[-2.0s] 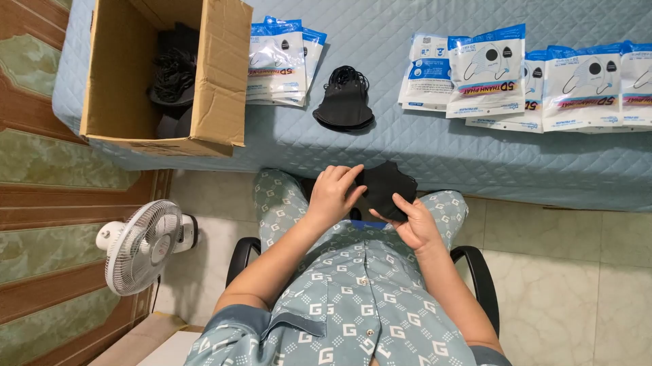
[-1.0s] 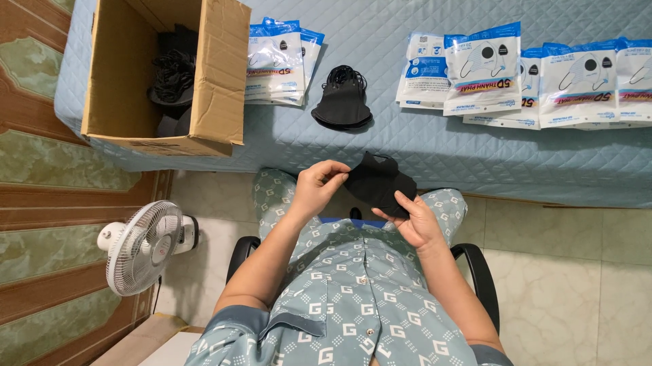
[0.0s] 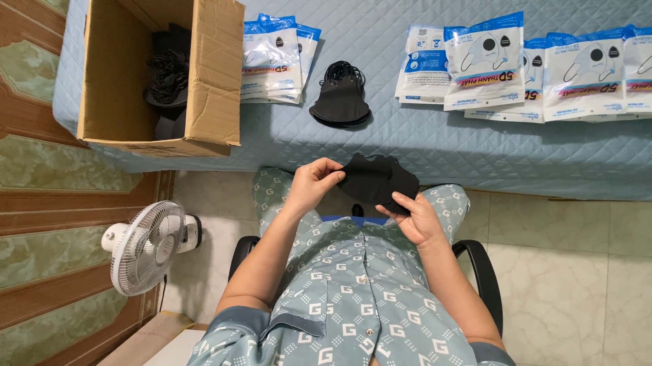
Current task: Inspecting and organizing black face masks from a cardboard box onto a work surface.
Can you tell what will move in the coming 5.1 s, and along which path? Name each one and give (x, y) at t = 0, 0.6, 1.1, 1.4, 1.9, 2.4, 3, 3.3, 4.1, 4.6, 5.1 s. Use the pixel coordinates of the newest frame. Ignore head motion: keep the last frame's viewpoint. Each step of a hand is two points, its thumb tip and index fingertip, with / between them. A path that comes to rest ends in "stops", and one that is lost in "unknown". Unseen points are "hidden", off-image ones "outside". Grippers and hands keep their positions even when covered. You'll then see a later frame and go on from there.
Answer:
black face mask: (367, 178) (372, 179) (361, 96) (343, 99) (339, 101) (339, 101) (339, 101) (339, 101) (339, 101) (339, 101) hidden
black face mask: hidden hidden hidden hidden hidden hidden hidden hidden (370, 182) (349, 162) (344, 86)
left hand: (342, 175)/(343, 169) (346, 177)/(347, 172) (329, 102)/(329, 93) (321, 107)/(318, 98) (330, 114)/(320, 100) (366, 178)/(367, 164) (363, 181)/(362, 172) (361, 181)/(361, 177) (348, 174)/(351, 161) (326, 150)/(331, 139) (319, 96)/(318, 88)
right hand: (394, 195)/(394, 185) (388, 194)/(391, 182) (404, 194)/(405, 184) (406, 194)/(407, 184) (422, 178)/(405, 180) (408, 183)/(393, 182) (402, 186)/(389, 183) (401, 188)/(388, 183) (401, 189)/(392, 185) (411, 191)/(405, 188) (411, 190)/(404, 187)

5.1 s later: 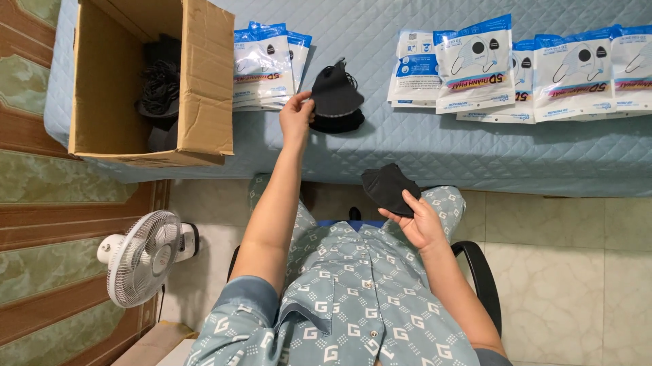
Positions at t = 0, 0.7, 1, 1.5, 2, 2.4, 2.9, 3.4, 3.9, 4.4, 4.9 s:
bunch of black face masks: (391, 189) (389, 188) (382, 189) (381, 191) (381, 190) (380, 190) (379, 190) (384, 194) (389, 185) (382, 168) (382, 172)
black face mask: (335, 93) (331, 108) (331, 108) (331, 108) (331, 108) (331, 108) (331, 108) (331, 108) hidden hidden hidden
black face mask: hidden hidden hidden hidden hidden hidden hidden (362, 167) (331, 108) (329, 113) (329, 113)
left hand: (311, 102)/(310, 94) (332, 136)/(327, 123) (355, 173)/(355, 161) (357, 184)/(358, 174) (357, 182)/(359, 176) (355, 182)/(357, 177) (355, 183)/(353, 181) (340, 154)/(338, 151) (311, 118)/(305, 107) (344, 136)/(344, 129) (357, 163)/(356, 161)
right hand: (406, 193)/(399, 191) (411, 187)/(397, 186) (412, 184)/(390, 184) (404, 189)/(388, 186) (402, 190)/(386, 187) (400, 190)/(386, 185) (399, 192)/(388, 187) (405, 192)/(398, 189) (407, 188)/(401, 184) (395, 172)/(391, 166) (395, 174)/(391, 171)

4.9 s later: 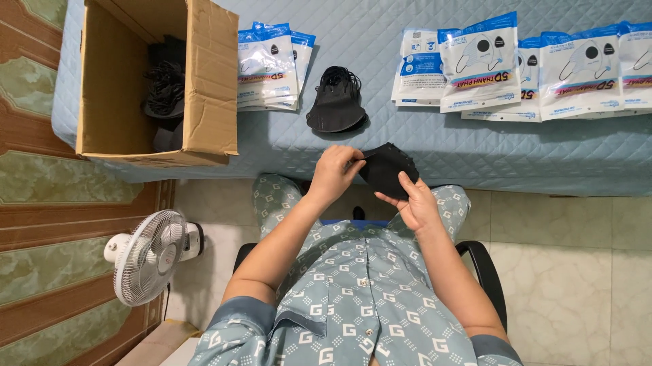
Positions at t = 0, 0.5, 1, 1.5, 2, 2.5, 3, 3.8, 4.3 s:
bunch of black face masks: (388, 170) (397, 173) (382, 146) (341, 106) (341, 111) (354, 125) stops
black face mask: hidden (348, 88) (338, 106) hidden hidden hidden hidden hidden hidden
left hand: (362, 161)/(362, 159) (318, 98)/(318, 94) (330, 110)/(331, 110) (319, 111)/(317, 102) (333, 111)/(315, 101) (327, 102)/(310, 86) outside outside outside
right hand: (401, 172)/(397, 169) (411, 174)/(407, 170) (391, 149)/(392, 139) (368, 112)/(370, 98) (354, 116)/(363, 100) (360, 82)/(366, 63) outside outside outside

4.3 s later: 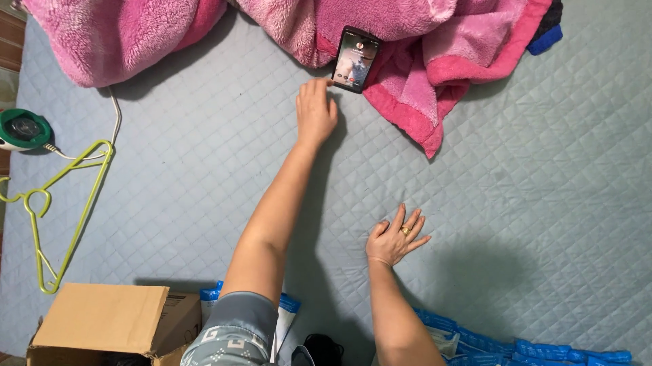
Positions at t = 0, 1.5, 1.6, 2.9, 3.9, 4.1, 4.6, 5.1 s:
left hand: (330, 103)/(331, 85) (352, 63)/(342, 63) (348, 64)/(342, 62) (340, 87)/(344, 72) (343, 90)/(344, 71) (349, 88)/(345, 70) stops

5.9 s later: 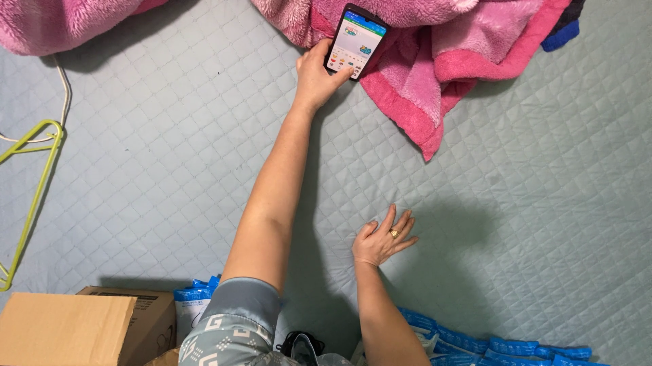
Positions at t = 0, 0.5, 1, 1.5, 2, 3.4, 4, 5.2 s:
left hand: (351, 70)/(336, 46) (356, 72)/(337, 49) (357, 70)/(337, 48) (348, 75)/(332, 40) (341, 82)/(328, 46) (352, 75)/(327, 45) stops

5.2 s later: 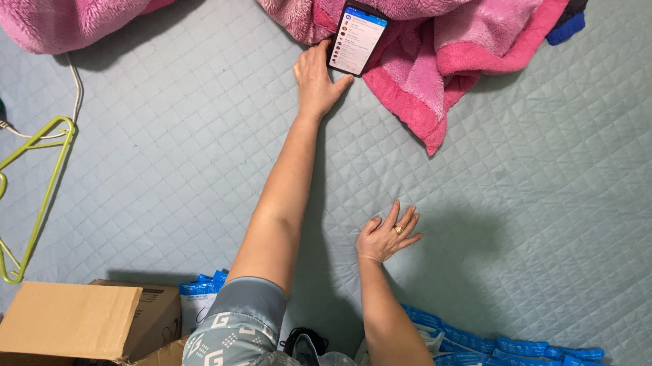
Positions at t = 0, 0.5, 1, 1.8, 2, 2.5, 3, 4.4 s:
left hand: (354, 76)/(330, 42) (359, 73)/(329, 42) (355, 77)/(331, 43) (345, 85)/(325, 47) (346, 84)/(326, 48) (371, 44)/(343, 10) (374, 28)/(346, 2) (356, 73)/(332, 44)

